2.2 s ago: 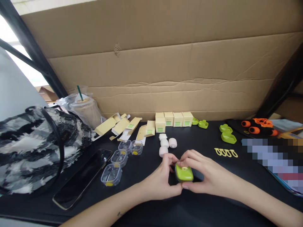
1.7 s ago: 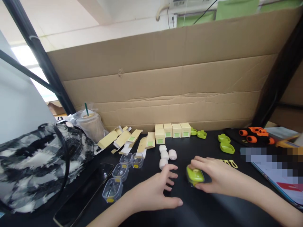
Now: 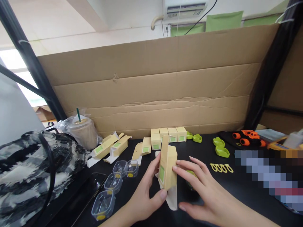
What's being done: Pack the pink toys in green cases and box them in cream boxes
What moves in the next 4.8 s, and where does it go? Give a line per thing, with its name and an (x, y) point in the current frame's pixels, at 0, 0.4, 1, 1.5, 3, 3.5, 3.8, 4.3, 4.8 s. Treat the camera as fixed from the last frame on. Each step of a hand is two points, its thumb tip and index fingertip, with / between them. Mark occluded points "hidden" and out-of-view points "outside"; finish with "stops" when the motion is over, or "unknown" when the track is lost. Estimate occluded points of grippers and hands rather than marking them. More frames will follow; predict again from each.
cream box with green label: (168, 169) (168, 166) (169, 164) (173, 168) (171, 166) (172, 167) (172, 167) (171, 176) (181, 188)
left hand: (168, 190)/(162, 154) (171, 187)/(160, 155) (169, 184)/(168, 164) (174, 193)/(176, 177) (174, 195)/(174, 172) (175, 196)/(175, 172) (173, 191)/(177, 179) (169, 183)/(164, 157) (178, 204)/(168, 177)
right hand: (184, 199)/(174, 170) (183, 203)/(174, 172) (184, 214)/(177, 175) (188, 193)/(182, 193) (188, 190)/(183, 188) (186, 190)/(184, 191) (186, 192)/(182, 187) (188, 207)/(184, 212) (202, 192)/(191, 173)

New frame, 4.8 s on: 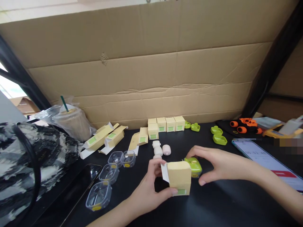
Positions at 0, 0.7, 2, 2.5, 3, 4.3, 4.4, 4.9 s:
clear case with green lid: (193, 167) (173, 169) (176, 176) (177, 177) (178, 178) hidden hidden hidden
left hand: (175, 192)/(165, 167) (177, 191)/(165, 165) (175, 191)/(166, 166) (175, 191)/(166, 166) (175, 194)/(174, 162) (173, 187)/(169, 158) (174, 187)/(171, 160) (173, 186)/(173, 166)
right hand: (199, 179)/(189, 161) (177, 178)/(172, 156) (182, 173)/(182, 178) (182, 174)/(179, 175) (188, 180)/(180, 172) (181, 166)/(174, 165) (181, 166)/(174, 166) (182, 167)/(171, 163)

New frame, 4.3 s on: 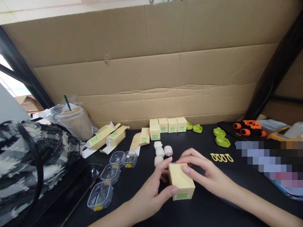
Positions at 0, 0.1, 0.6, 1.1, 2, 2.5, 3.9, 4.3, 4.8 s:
cream box with green label: (181, 182) (182, 182) (181, 182) (181, 184) (165, 132) stops
green case lid: (197, 129) (197, 129) (197, 129) (197, 129) (197, 129) (197, 129) (175, 169) (174, 176) (170, 179)
yellow loop: (214, 158) (214, 158) (214, 158) (214, 158) (214, 158) (214, 158) (214, 158) (214, 154) (200, 160)
left hand: (175, 188)/(171, 159) (176, 189)/(173, 161) (175, 188)/(175, 168) (175, 188)/(177, 170) (175, 199)/(177, 185) (178, 207)/(182, 197) (172, 175)/(179, 178) (170, 170)/(174, 164) (165, 174)/(174, 165)
right hand: (184, 168)/(177, 167) (184, 168)/(176, 167) (185, 169)/(173, 164) (187, 193)/(177, 175) (165, 131)/(163, 126) (177, 134)/(172, 128) (183, 179)/(178, 183) (205, 159)/(199, 160) (214, 157)/(213, 156)

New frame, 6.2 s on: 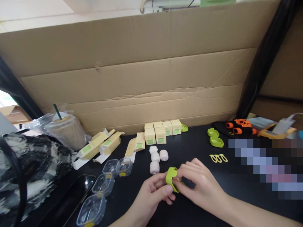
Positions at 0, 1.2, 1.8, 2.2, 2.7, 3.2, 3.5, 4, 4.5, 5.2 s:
green case lid: (172, 179) (175, 188) (177, 181) (172, 189) (173, 191) (171, 187) (168, 190) stops
yellow loop: hidden (171, 187) (174, 181) (169, 187) (170, 193) (168, 188) hidden hidden hidden hidden
pink toy: (164, 155) (164, 155) (164, 155) (164, 155) (164, 156) (176, 164) (169, 183) (171, 187) (172, 187) (174, 192)
left hand: (175, 188)/(175, 175) (173, 185)/(167, 186) (163, 175)/(165, 168) (172, 186)/(177, 182) (170, 181)/(176, 186) (166, 179)/(177, 185) (162, 176)/(175, 184) (165, 179)/(176, 183) (167, 179)/(176, 182) (170, 190)/(177, 184)
right hand: (175, 177)/(178, 185) (177, 199)/(169, 179) (180, 192)/(174, 169) (180, 170)/(170, 155) (165, 160)/(164, 152) (177, 172)/(175, 158) (175, 191)/(164, 179) (177, 191)/(164, 179) (177, 191)/(164, 180) (174, 198)/(166, 192)

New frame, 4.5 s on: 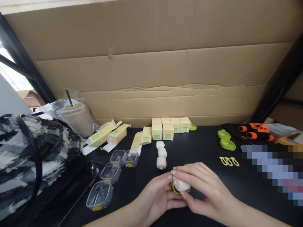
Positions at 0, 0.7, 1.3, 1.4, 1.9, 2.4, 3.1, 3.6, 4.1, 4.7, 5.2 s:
green case lid: (178, 186) (177, 187) (178, 191) (178, 191) (179, 190) (181, 190) (180, 187) (184, 188) (195, 158) (191, 154) (188, 188)
yellow loop: hidden hidden hidden hidden hidden hidden hidden hidden hidden (202, 155) (191, 180)
pink toy: (181, 183) (183, 189) (184, 196) (184, 195) (184, 193) (183, 191) (180, 185) (189, 190) (189, 154) (184, 157) hidden
clear case base with yellow clasp: (131, 158) (131, 158) (131, 158) (131, 158) (131, 158) (131, 158) (131, 158) (131, 158) (130, 159) (168, 195) (185, 203)
left hand: (175, 175)/(184, 179) (178, 186)/(185, 181) (183, 188)/(189, 186) (183, 188)/(189, 186) (181, 188)/(186, 185) (179, 189)/(189, 191) (175, 181)/(186, 185) (176, 184)/(180, 176) (127, 164)/(132, 151) (163, 214)/(172, 186) (186, 220)/(179, 191)
right hand: (185, 188)/(173, 176) (182, 194)/(174, 187) (185, 202)/(177, 198) (185, 202)/(178, 197) (182, 200)/(180, 196) (184, 198)/(178, 195) (184, 199)/(173, 172) (188, 205)/(183, 176) (188, 162)/(183, 147) (188, 163)/(184, 143) (189, 203)/(177, 175)

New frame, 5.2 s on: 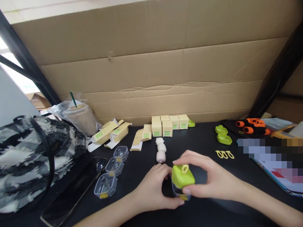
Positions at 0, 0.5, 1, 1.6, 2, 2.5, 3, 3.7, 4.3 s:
green case lid: (183, 176) (181, 178) (181, 181) (188, 160) (189, 143) (188, 146) stops
yellow loop: (185, 169) (181, 173) (180, 176) (189, 156) (189, 140) (189, 143) stops
clear case base with yellow clasp: (181, 190) (179, 187) (179, 189) (187, 168) (189, 149) (187, 152) hidden hidden (189, 152)
cream box with green label: (143, 134) (143, 134) (143, 134) (143, 134) (143, 135) (141, 133) (170, 151) (177, 164) (180, 179)
left hand: (182, 205)/(177, 181) (182, 202)/(175, 181) (183, 202)/(176, 179) (168, 163)/(168, 152) (145, 130)/(143, 126) (142, 126)/(140, 123) (156, 136)/(154, 128) (175, 175)/(168, 148) (179, 190)/(175, 159)
right hand: (184, 189)/(173, 166) (184, 190)/(173, 173) (184, 196)/(179, 181) (192, 167)/(182, 157) (192, 148)/(184, 140) (190, 150)/(183, 139) (184, 158)/(174, 151) (184, 171)/(176, 153) (190, 196)/(169, 165)

